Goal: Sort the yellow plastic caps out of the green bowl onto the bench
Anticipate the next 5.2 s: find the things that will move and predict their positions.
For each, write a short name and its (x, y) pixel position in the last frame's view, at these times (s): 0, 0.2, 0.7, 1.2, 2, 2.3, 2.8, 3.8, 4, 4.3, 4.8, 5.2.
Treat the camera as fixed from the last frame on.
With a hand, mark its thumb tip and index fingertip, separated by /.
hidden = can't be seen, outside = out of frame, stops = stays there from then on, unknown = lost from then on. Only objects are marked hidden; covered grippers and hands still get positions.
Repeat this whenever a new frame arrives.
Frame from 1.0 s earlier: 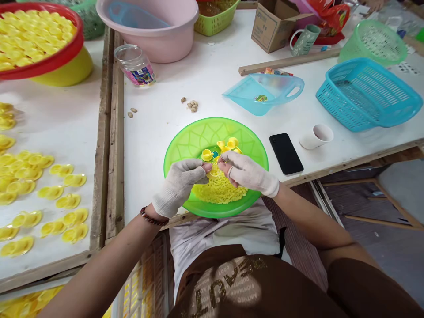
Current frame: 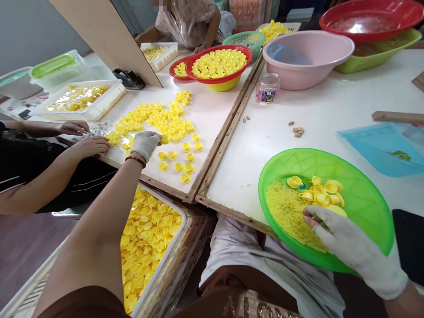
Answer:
yellow plastic cap: (188, 151) (165, 145) (163, 146) hidden hidden hidden hidden hidden hidden hidden hidden hidden
yellow plastic cap: hidden hidden hidden hidden hidden hidden hidden hidden hidden (309, 193) (313, 194) (312, 184)
bunch of yellow plastic caps: (182, 161) (182, 161) (178, 159) (181, 155) (159, 149) (155, 144) (158, 144) (167, 143) (167, 143) hidden hidden hidden
left hand: (164, 137)/(164, 140) (164, 141)/(163, 144) (190, 167)/(185, 153) (184, 168)/(183, 155) (160, 155)/(157, 144) (157, 152)/(154, 142) (190, 140)/(190, 129) (314, 169)/(306, 170) (309, 175)/(305, 178) (319, 191)/(312, 192) (318, 191)/(312, 190) (316, 182)/(309, 184)
right hand: (307, 220)/(301, 213) (305, 221)/(299, 217) (268, 185)/(254, 170) (189, 154)/(185, 141) (159, 155)/(161, 142) (154, 154)/(153, 140) (287, 138)/(282, 143) (275, 206)/(280, 212) (304, 187)/(309, 200) (360, 159)/(343, 173) (368, 160)/(353, 174) (313, 218)/(318, 224)

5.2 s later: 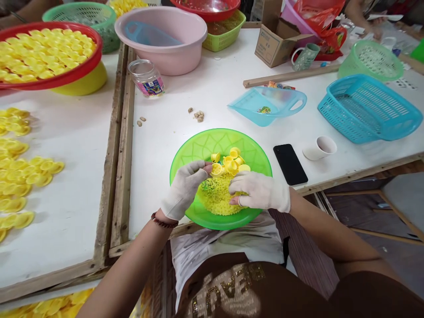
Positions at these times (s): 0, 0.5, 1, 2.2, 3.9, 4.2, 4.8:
yellow plastic cap: (217, 170) (113, 186) (39, 243) (54, 231) stops
yellow plastic cap: hidden hidden hidden (231, 175) hidden (78, 190) (78, 190)
left hand: (215, 168)/(215, 170) (109, 182)/(112, 185) (49, 221)/(41, 229) (232, 174)/(228, 175) unknown
right hand: (230, 197)/(235, 198) (216, 208)/(219, 203) (217, 174)/(222, 181) (249, 124)/(244, 146) (216, 206)/(219, 199) (212, 192)/(224, 197) (228, 155)/(229, 159)

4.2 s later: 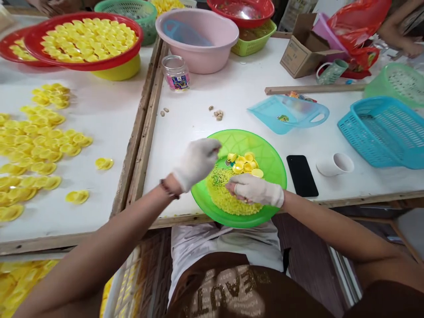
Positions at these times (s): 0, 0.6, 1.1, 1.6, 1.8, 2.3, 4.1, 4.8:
yellow plastic cap: hidden (226, 164) (229, 167) (232, 170) (232, 170) (226, 166) (111, 183) (111, 183)
left hand: (211, 150)/(219, 149) (228, 158)/(228, 161) (231, 161)/(230, 165) (232, 165)/(234, 166) (232, 164)/(233, 166) (228, 160)/(224, 161) (112, 175)/(103, 180) (239, 169)/(233, 170)
right hand: (225, 187)/(235, 194) (246, 154)/(245, 159) (244, 150)/(240, 153) (249, 128)/(242, 131) (250, 128)/(244, 129) (248, 156)/(244, 160) (224, 202)/(229, 202) (264, 135)/(261, 148)

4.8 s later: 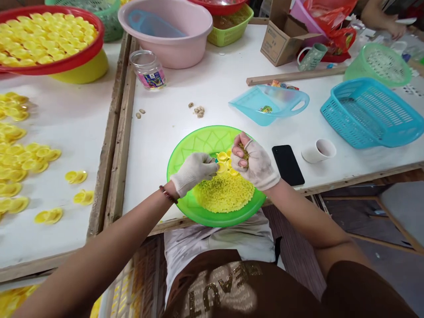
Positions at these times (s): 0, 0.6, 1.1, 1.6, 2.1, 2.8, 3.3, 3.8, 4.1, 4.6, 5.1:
yellow plastic cap: hidden (222, 176) (196, 167) (189, 182) (163, 183) (101, 213) (59, 234) stops
yellow plastic cap: hidden hidden hidden hidden hidden hidden hidden (220, 174) (222, 173) (223, 171) (216, 159)
left hand: (221, 167)/(215, 170) (224, 170)/(219, 174) (189, 165)/(190, 168) (184, 179)/(186, 186) (149, 185)/(151, 188) (85, 199)/(87, 197) (224, 142)/(222, 137) (220, 168)/(219, 172) (220, 165)/(221, 170) (218, 165)/(219, 168) (210, 157)/(209, 159)
right hand: (239, 130)/(238, 145) (240, 123)/(229, 143) (227, 147)/(231, 163) (207, 183)/(201, 185) (224, 187)/(216, 189) (201, 192)/(204, 192) (235, 145)/(240, 157) (234, 131)/(228, 149) (240, 130)/(230, 149) (243, 128)/(232, 148) (222, 176)/(231, 178)

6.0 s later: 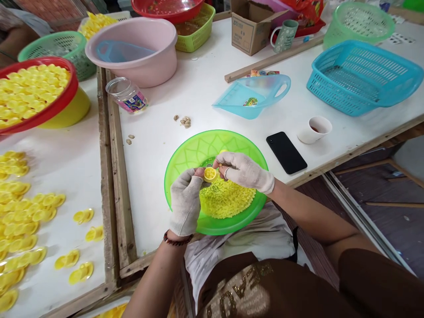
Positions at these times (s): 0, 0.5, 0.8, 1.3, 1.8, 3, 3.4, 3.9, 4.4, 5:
yellow plastic cap: (210, 174) (211, 175) (204, 181) (62, 240) (72, 236) stops
yellow plastic cap: hidden hidden hidden hidden hidden (218, 178) (211, 180) (122, 229) (88, 266) (91, 261)
left hand: (204, 170)/(205, 174) (210, 169)/(210, 172) (190, 182)/(196, 180) (48, 240)/(41, 250) (174, 163)/(173, 159) (216, 173)/(218, 177) (208, 174)/(205, 178) (110, 233)/(109, 244) (82, 260)/(82, 264) (220, 144)/(216, 139)
right hand: (218, 170)/(215, 171) (210, 176)/(218, 171) (216, 177)/(214, 174) (213, 203)/(206, 205) (211, 213)/(218, 210) (218, 129)/(219, 150) (213, 180)/(207, 181) (227, 200)/(224, 205) (219, 207)/(218, 207) (209, 180)/(214, 184)

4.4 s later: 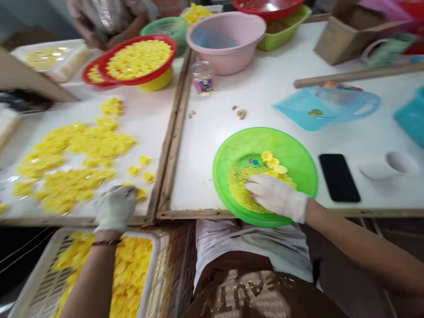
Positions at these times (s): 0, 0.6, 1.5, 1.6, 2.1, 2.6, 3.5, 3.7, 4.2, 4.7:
yellow plastic cap: hidden hidden (276, 170) (275, 169) (270, 168) (267, 173) (262, 175) (219, 171) (110, 198) (124, 192)
left hand: (142, 187)/(140, 190) (282, 139)/(276, 134) (273, 168)/(265, 168) (271, 167)/(264, 167) (263, 169)/(259, 168) (265, 170)/(258, 173) (261, 171)/(257, 175) (219, 165)/(220, 167) (108, 196)/(103, 203) (259, 146)/(256, 148)
right hand: (252, 197)/(251, 197) (259, 168)/(261, 174) (298, 122)/(287, 141) (300, 125)/(291, 144) (262, 174)/(263, 167) (268, 171)/(265, 170) (266, 171)/(264, 172) (264, 180)/(258, 178) (247, 195)/(245, 192) (258, 170)/(264, 178)

